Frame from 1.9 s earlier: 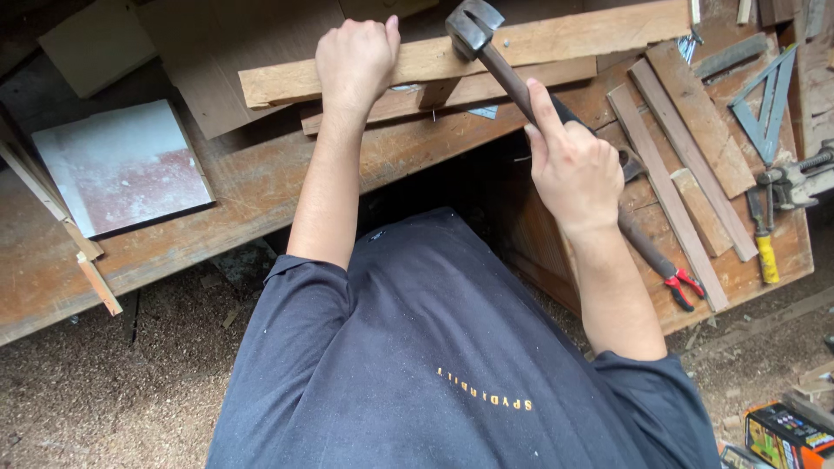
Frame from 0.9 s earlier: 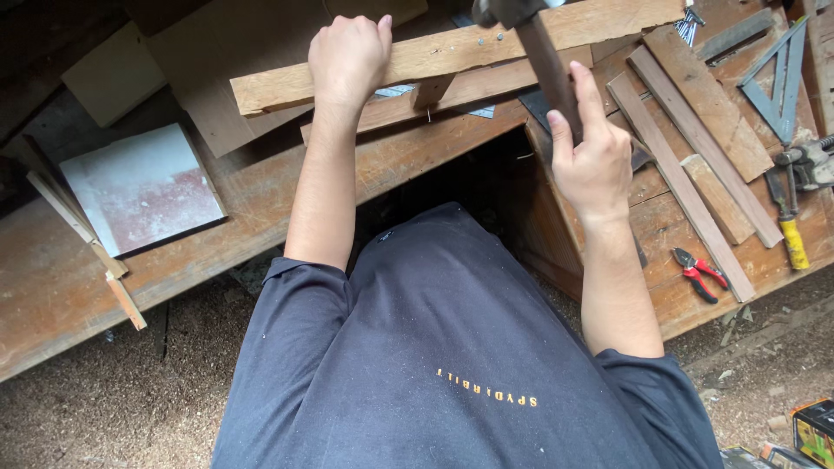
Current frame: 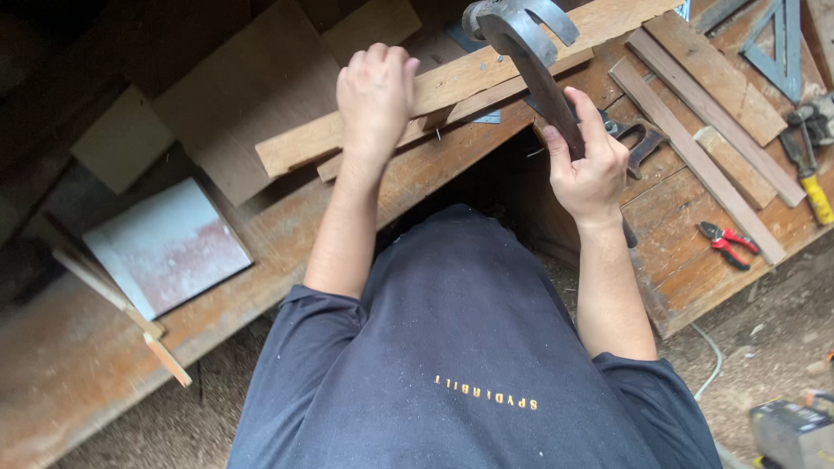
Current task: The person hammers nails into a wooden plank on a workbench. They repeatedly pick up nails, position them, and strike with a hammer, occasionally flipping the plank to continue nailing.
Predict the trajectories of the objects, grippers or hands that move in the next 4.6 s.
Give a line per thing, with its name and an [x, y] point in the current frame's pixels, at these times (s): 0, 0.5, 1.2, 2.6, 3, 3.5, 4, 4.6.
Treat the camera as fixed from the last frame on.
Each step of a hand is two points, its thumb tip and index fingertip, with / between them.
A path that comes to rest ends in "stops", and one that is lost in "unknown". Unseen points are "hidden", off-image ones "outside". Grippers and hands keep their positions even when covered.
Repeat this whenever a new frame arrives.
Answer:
claw hammer with wooden handle: [554, 104] [650, 146] [682, 128] [771, 109] [601, 90] [571, 86] [554, 96] [551, 92]
wooden plank frame with plywood end panel: [467, 76] [469, 50] stops
left hand: [417, 58]/[403, 69] [584, 162]/[579, 154] [688, 38]/[688, 35] [624, 61]/[634, 50] [420, 52]/[422, 33] [438, 37]/[438, 30] stops
right hand: [545, 126]/[572, 89] [636, 165]/[638, 155] [665, 135]/[675, 126] [699, 140]/[735, 126] [560, 148]/[586, 111] [532, 143]/[558, 100] [525, 153]/[545, 113] [527, 148]/[546, 107]

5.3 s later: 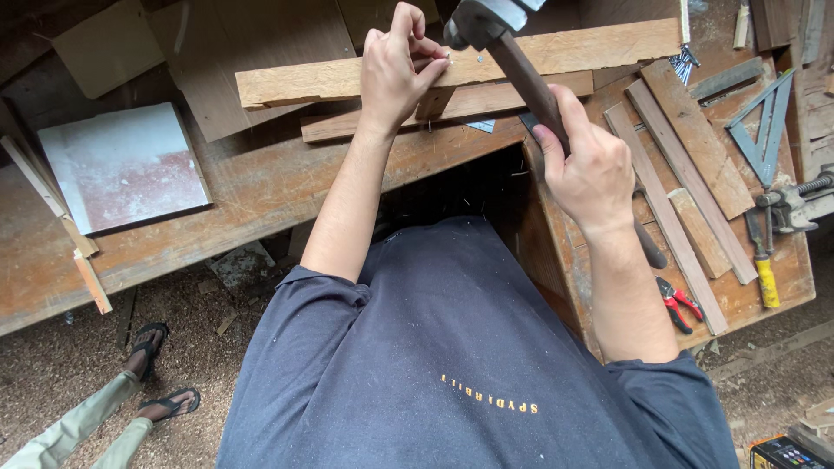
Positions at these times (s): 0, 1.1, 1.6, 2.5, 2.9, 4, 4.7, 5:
claw hammer with wooden handle: [540, 102] [541, 100] [561, 85] [510, 110] [569, 104] [526, 103] [555, 103] [528, 116]
left hand: [446, 50]/[419, 31] [439, 48]/[421, 25] [420, 32]/[393, 73] [422, 32]/[397, 75] [420, 31]/[396, 76] stops
right hand: [537, 127]/[554, 85] [536, 128]/[556, 85] [554, 118]/[581, 71] [521, 139]/[536, 99] [558, 139]/[589, 104] [527, 134]/[541, 90] [541, 133]/[560, 89] [520, 139]/[527, 102]

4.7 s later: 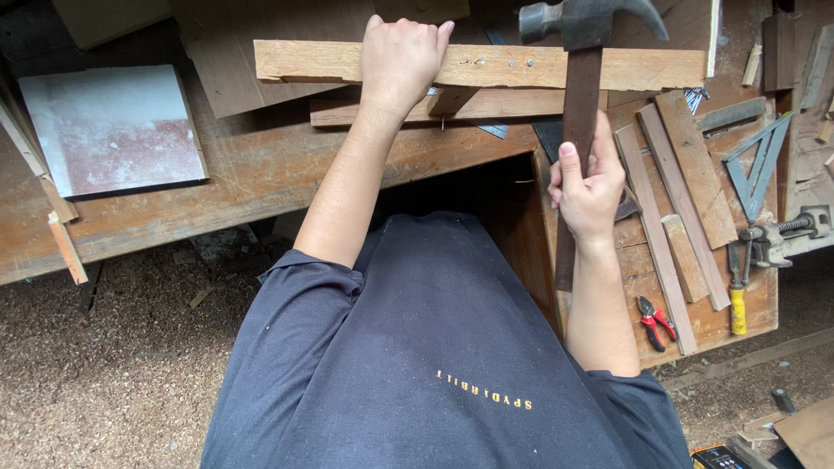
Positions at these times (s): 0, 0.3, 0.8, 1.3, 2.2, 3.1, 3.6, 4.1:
claw hammer with wooden handle: [580, 115] [550, 124] [553, 128] [561, 129] [536, 124] [555, 109] [519, 103] [586, 119]
left hand: [450, 20]/[420, 64] [448, 17]/[419, 61] [448, 14]/[421, 55] [446, 13]/[417, 60] [440, 12]/[414, 52] [434, 10]/[409, 59] [431, 8]/[406, 53] [427, 9]/[409, 62]
right hand: [563, 142]/[586, 102] [540, 146]/[550, 110] [542, 148]/[552, 116] [546, 151]/[560, 115] [534, 151]/[553, 109] [553, 136]/[581, 89] [518, 134]/[536, 90] [571, 150]/[595, 108]

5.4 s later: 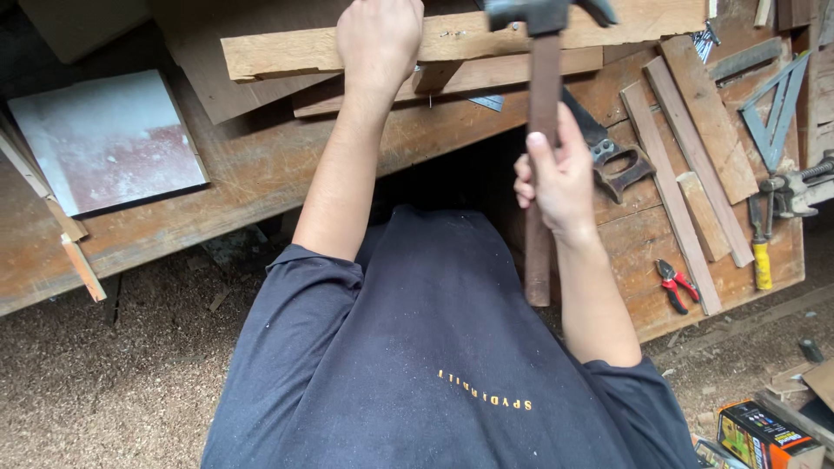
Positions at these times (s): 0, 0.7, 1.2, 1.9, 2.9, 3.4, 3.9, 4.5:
claw hammer with wooden handle: [543, 111] [559, 101] [538, 87] [558, 78] [597, 100] [612, 162] [632, 161] [640, 163]
wooden plank frame with plywood end panel: [465, 39] [459, 37] [455, 41] [459, 38] [457, 43] [467, 49] [489, 56] [489, 56]
left hand: outside/[398, 23] outside/[396, 27] outside/[395, 23] outside/[394, 32] outside/[384, 35] outside/[435, 7] [600, 171]/[599, 162] [556, 172]/[551, 166]
right hand: [530, 132]/[546, 91] [546, 132]/[579, 87] [540, 118]/[563, 73] [546, 113]/[576, 61] [590, 137]/[613, 97] [603, 188]/[622, 159] [613, 189]/[619, 163] [619, 194]/[646, 175]

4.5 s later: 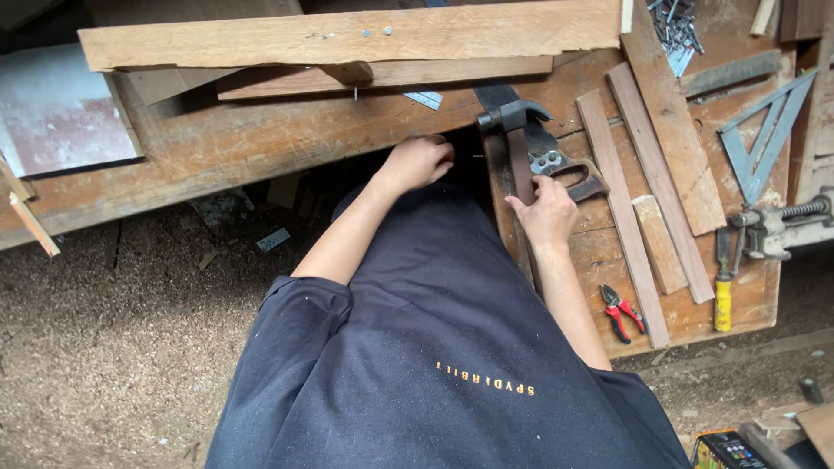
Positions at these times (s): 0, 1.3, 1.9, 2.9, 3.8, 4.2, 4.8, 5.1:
claw hammer with wooden handle: [520, 165] [481, 164] stops
wooden plank frame with plywood end panel: [354, 40] [363, 57] [361, 52] [374, 64] [341, 9] [345, 23] [332, 10] [334, 3]
left hand: [448, 166]/[445, 159] [320, 99]/[310, 70] [317, 112]/[306, 81] [343, 123]/[325, 84] [316, 125]/[298, 90] [303, 128]/[290, 82] [291, 105]/[272, 71] [293, 105]/[274, 68]
right hand: [507, 196]/[534, 178] [327, 72]/[325, 56] [321, 86]/[325, 72] [514, 32]/[530, 15] [529, 6]/outside outside outside outside

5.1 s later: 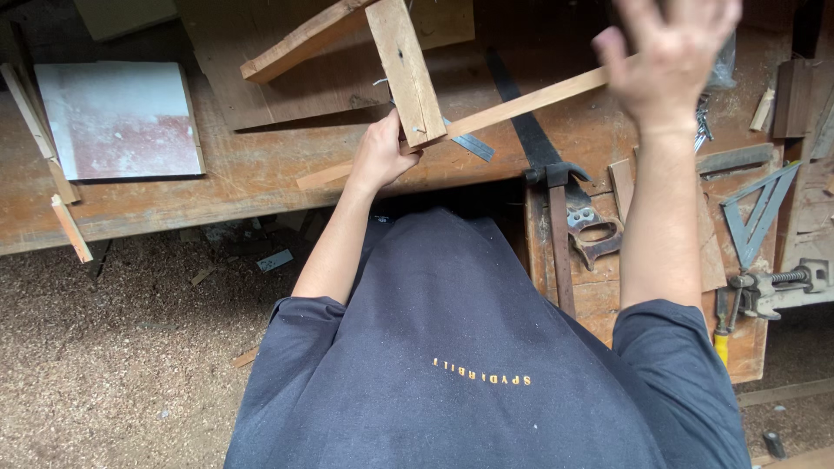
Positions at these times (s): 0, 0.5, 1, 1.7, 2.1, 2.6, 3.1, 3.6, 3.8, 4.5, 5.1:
wooden plank frame with plywood end panel: [489, 76] [496, 70] [499, 66] [495, 58] [493, 53] [497, 78] [475, 96] [473, 104] [484, 105] [495, 100] [492, 112]
left hand: [418, 153]/[411, 118] [417, 149]/[405, 116] [421, 128]/[395, 100] [408, 108]/[381, 83] [417, 79]/[414, 65] [421, 113]/[420, 102] [415, 128]/[406, 114] [422, 205]/[397, 191] [500, 207]/[503, 163] [562, 128]/[567, 98] [551, 118]/[545, 120]
right hand: [613, 49]/[628, 13] [553, 105]/[579, 81] [573, 59]/[610, 28] [569, 45]/[609, 0] [597, 37]/outside [588, 57]/[626, 16] [552, 67]/[581, 37] [645, 51]/outside [674, 132]/[738, 83] [727, 142]/[758, 126] [729, 139]/[775, 102]

